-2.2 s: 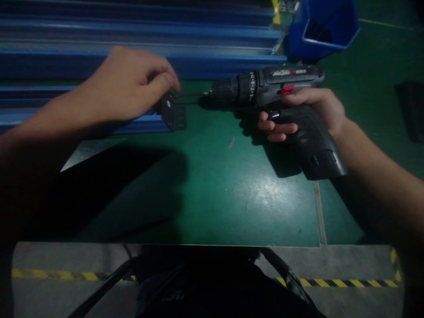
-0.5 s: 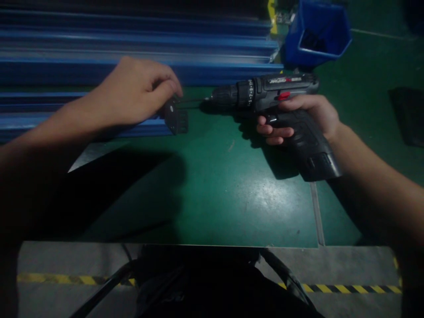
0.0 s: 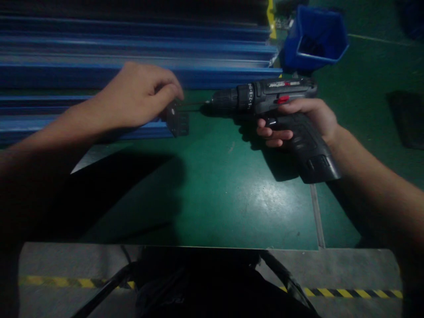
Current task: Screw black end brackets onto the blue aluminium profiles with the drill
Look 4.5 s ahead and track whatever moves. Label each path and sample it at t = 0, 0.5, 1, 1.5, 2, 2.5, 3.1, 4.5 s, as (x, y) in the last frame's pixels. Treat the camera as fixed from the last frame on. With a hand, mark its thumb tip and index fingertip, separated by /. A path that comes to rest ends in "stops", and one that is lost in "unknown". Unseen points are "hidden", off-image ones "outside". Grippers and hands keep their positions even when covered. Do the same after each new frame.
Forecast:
right hand: (277, 109)/(261, 117) (276, 110)/(262, 122) (274, 111)/(260, 119) (274, 109)/(261, 118) (273, 108)/(261, 118) (277, 110)/(262, 120) (272, 109)/(263, 120) (277, 122)/(267, 126)

